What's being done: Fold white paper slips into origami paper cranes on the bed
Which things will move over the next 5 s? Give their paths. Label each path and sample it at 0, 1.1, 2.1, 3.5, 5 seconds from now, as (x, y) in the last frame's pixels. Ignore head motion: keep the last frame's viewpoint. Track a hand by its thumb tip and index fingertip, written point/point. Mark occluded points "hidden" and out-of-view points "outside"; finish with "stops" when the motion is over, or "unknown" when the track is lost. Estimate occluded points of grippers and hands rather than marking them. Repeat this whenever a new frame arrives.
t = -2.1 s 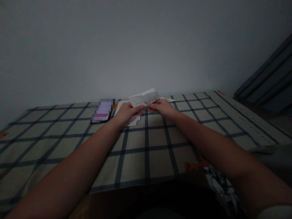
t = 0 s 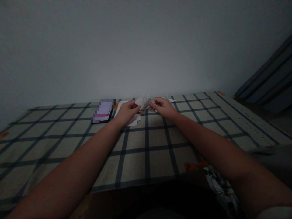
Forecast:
white printed paper slip: (144, 103) (144, 103) (144, 109) (143, 104) (145, 110)
left hand: (145, 108)/(144, 106) (146, 109)/(145, 107) (148, 111)/(147, 110) (143, 104)/(143, 104) (147, 110)/(142, 116)
right hand: (149, 105)/(149, 106) (148, 105)/(148, 99) (148, 106)/(148, 106) (147, 107)/(150, 110) (147, 106)/(153, 113)

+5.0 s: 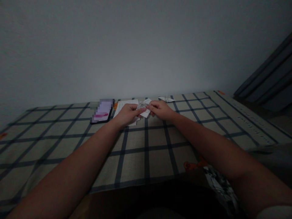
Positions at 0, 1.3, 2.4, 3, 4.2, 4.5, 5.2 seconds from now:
white printed paper slip: (144, 110) (145, 104) (144, 103) (144, 102) (144, 102) (143, 104) (142, 107)
left hand: (146, 109)/(142, 116) (144, 105)/(144, 111) (144, 108)/(146, 107) (141, 103)/(145, 103) (140, 103)/(145, 101) (142, 108)/(145, 103) (146, 110)/(146, 108)
right hand: (146, 106)/(152, 113) (147, 108)/(152, 114) (147, 109)/(147, 95) (146, 107)/(144, 96) (148, 106)/(146, 96) (147, 108)/(144, 96) (147, 110)/(142, 102)

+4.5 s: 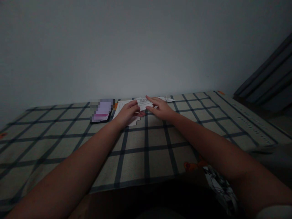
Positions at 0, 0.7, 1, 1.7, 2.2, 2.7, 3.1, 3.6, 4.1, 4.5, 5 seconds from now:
white printed paper slip: (143, 103) (142, 107) (143, 109) (145, 113) (144, 113) (144, 112) (140, 111) (141, 114) (146, 114) stops
left hand: (142, 108)/(145, 103) (146, 110)/(146, 108) (146, 109)/(146, 108) (147, 111)/(149, 109) (147, 111)/(148, 106) (145, 110)/(145, 104) (143, 109)/(143, 101) (144, 110)/(145, 104) (146, 112)/(147, 103) (148, 111)/(146, 100) (147, 111)/(145, 99)
right hand: (147, 108)/(144, 96) (147, 110)/(142, 102) (149, 106)/(144, 105) (147, 109)/(141, 102) (148, 110)/(140, 103) (148, 106)/(143, 104) (147, 107)/(143, 103) (145, 115)/(141, 107) (146, 111)/(143, 107) (148, 111)/(142, 107) (147, 109)/(143, 104)

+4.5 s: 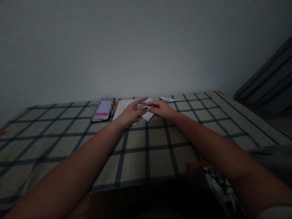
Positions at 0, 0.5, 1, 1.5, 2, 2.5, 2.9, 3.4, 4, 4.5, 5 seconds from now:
white printed paper slip: (147, 113) (147, 112) (146, 110) (147, 111) (147, 111) (148, 111) (147, 111) (144, 106) (145, 106) (143, 104) (142, 103)
left hand: (149, 111)/(147, 100) (148, 110)/(145, 99) (147, 110)/(144, 99) (149, 111)/(145, 98) (149, 111)/(146, 99) (149, 110)/(145, 99) (150, 110)/(145, 100) (145, 108)/(139, 95) (146, 111)/(141, 97) (146, 109)/(139, 95) (144, 110)/(139, 94)
right hand: (148, 111)/(143, 106) (148, 108)/(144, 104) (147, 108)/(143, 104) (148, 109)/(144, 104) (148, 109)/(143, 104) (148, 108)/(144, 104) (147, 108)/(143, 104) (147, 105)/(149, 109) (147, 106)/(148, 108) (147, 108)/(148, 111) (147, 109)/(147, 113)

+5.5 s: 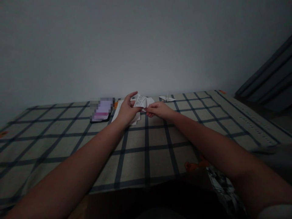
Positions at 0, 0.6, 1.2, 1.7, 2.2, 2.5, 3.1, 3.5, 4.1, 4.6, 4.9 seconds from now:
white printed paper slip: (141, 103) (141, 103) (143, 107) (146, 111) (145, 119) (144, 119) (143, 119) (144, 119) (144, 119) (143, 119) (144, 114)
left hand: (144, 108)/(138, 93) (144, 106)/(137, 94) (146, 110)/(143, 98) (149, 114)/(147, 101) (147, 106)/(148, 102) (147, 106)/(148, 105) (147, 105)/(147, 105) (147, 105)/(147, 106) (147, 106)/(147, 106) (145, 104)/(145, 106) (146, 105)/(144, 99)
right hand: (145, 110)/(147, 114) (145, 111)/(146, 114) (146, 107)/(145, 100) (147, 104)/(148, 104) (146, 109)/(143, 110) (146, 109)/(143, 110) (145, 109)/(145, 112) (145, 109)/(146, 111) (145, 109)/(146, 111) (144, 110)/(145, 112) (146, 106)/(147, 109)

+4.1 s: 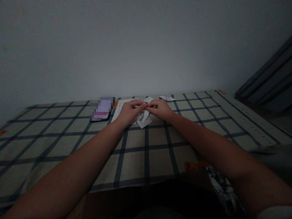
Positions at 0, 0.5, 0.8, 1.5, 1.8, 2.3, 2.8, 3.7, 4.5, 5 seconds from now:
white printed paper slip: (144, 118) (143, 118) (144, 114) (144, 108) (144, 108) (145, 108) (145, 109) (146, 109) (146, 112) (146, 113)
left hand: (147, 105)/(147, 106) (145, 103)/(145, 106) (146, 104)/(144, 98) (146, 106)/(145, 99) (146, 106)/(144, 98) (146, 107)/(144, 97) (147, 106)/(147, 99) (146, 106)/(146, 109) (148, 109)/(148, 112) (149, 110)/(146, 115)
right hand: (145, 108)/(145, 110) (144, 110)/(145, 111) (146, 105)/(147, 108) (146, 105)/(145, 106) (147, 104)/(145, 103) (147, 104)/(145, 103) (147, 105)/(144, 104) (147, 103)/(146, 101) (147, 104)/(146, 104) (148, 103)/(148, 104)

